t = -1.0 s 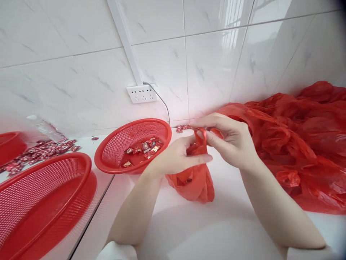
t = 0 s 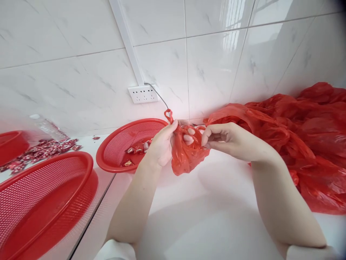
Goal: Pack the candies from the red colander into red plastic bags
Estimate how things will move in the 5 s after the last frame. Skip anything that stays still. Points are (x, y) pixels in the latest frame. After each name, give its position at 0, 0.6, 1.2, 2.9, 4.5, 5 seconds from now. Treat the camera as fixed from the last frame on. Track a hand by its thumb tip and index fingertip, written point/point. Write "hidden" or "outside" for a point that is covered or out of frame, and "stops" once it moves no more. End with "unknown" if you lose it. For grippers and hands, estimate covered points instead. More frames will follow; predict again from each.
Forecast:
filled red plastic bag: (188, 153) (189, 163) (196, 162) (200, 167) hidden hidden
red bag stuffed with spare bags: (234, 119) (234, 119) (234, 119) (234, 119) (234, 124) (229, 126)
left hand: (181, 120)/(188, 124) (183, 126)/(191, 132) (188, 130)/(187, 146) (177, 143)/(178, 142) (124, 141)/(119, 144) (164, 143)/(163, 143)
right hand: (205, 144)/(206, 148) (194, 149)/(183, 132) (201, 122)/(204, 127) (196, 169)/(194, 157) (216, 130)/(215, 133) unknown

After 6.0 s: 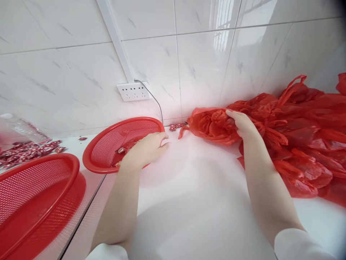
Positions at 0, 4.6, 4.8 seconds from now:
thin red plastic bag: hidden (188, 137) (194, 138)
left hand: (170, 143)/(170, 140) (162, 129)/(162, 128) (156, 123)/(154, 115)
right hand: (224, 113)/(220, 118) (207, 109)/(207, 113) (204, 113)/(205, 116)

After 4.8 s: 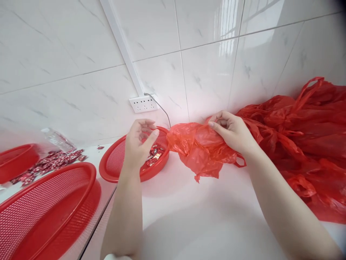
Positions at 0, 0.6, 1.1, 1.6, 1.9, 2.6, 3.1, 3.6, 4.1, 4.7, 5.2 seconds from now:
thin red plastic bag: (201, 149) (205, 160) (201, 163) (197, 161) (198, 161) (196, 171) (193, 180) (194, 185) (193, 185) (189, 185) (188, 182)
left hand: (162, 136)/(160, 128) (190, 174)/(188, 177) (188, 174)/(184, 176) (194, 158)/(185, 153) (192, 157)/(183, 152) (188, 173)/(183, 160) (192, 186)/(189, 171) (195, 210)/(180, 172) (193, 198)/(181, 173) (177, 179)/(181, 171) (135, 152)/(138, 149)
right hand: (209, 123)/(211, 126) (216, 136)/(212, 138) (203, 156)/(212, 154) (196, 164)/(195, 157) (193, 162)/(191, 151) (200, 156)/(200, 157) (197, 185)/(193, 170) (197, 167)/(193, 165) (186, 185)/(182, 174) (191, 173)/(183, 170) unknown

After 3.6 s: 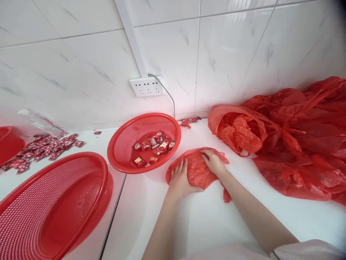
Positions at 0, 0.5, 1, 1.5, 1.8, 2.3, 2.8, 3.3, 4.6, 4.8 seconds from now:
handful of red wrapped candies: hidden hidden hidden hidden hidden (163, 142) (160, 136) (193, 157) (189, 155) (188, 156)
left hand: (202, 191)/(187, 159) (200, 182)/(188, 160) (193, 171)/(196, 164) (153, 147)/(154, 143) (165, 155)/(162, 139) (162, 145)/(168, 137) (169, 140)/(164, 127) (196, 162)/(194, 151) (189, 156)/(186, 148) (189, 156)/(187, 148)
right hand: (203, 155)/(198, 153) (195, 172)/(190, 162) (204, 164)/(195, 161) unknown

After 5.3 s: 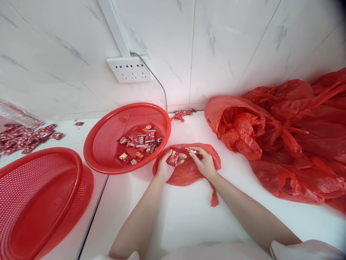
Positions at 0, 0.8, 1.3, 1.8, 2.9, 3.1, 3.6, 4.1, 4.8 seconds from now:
handful of red wrapped candies: (180, 155) (185, 154) (185, 161) (188, 163) (186, 158) (186, 158) (184, 165) stops
left hand: (173, 150)/(180, 150) (179, 154)/(179, 147) (188, 159)/(186, 162) (188, 159)/(187, 164) (188, 160)/(185, 162) (187, 159)/(183, 163) (180, 163)/(181, 153) (184, 177)/(179, 148) (145, 136)/(135, 130)
right hand: (191, 154)/(189, 148) (193, 152)/(194, 148) (192, 152)/(192, 154) (188, 157)/(193, 165) (191, 152)/(189, 160) (190, 153)/(189, 161) (188, 162)/(181, 161) (196, 172)/(190, 145) (207, 152)/(204, 146)

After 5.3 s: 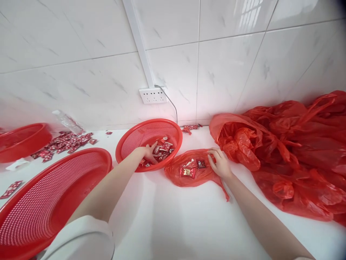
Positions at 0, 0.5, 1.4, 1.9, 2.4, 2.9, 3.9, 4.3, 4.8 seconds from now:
handful of red wrapped candies: hidden hidden (154, 159) (153, 158) (157, 141) (192, 166) (155, 158) (148, 160) hidden
left hand: (157, 163)/(156, 141) (163, 156)/(159, 151) (167, 159)/(162, 155) (161, 160)/(163, 153) (162, 140)/(163, 135) (198, 172)/(199, 169) (155, 158)/(151, 157) (140, 150)/(139, 150) (165, 162)/(165, 159)
right hand: (210, 156)/(207, 153) (210, 157)/(207, 154) (210, 157)/(206, 156) (210, 157)/(207, 156) (209, 155)/(206, 154) (196, 167)/(195, 167) (202, 159)/(198, 157) stops

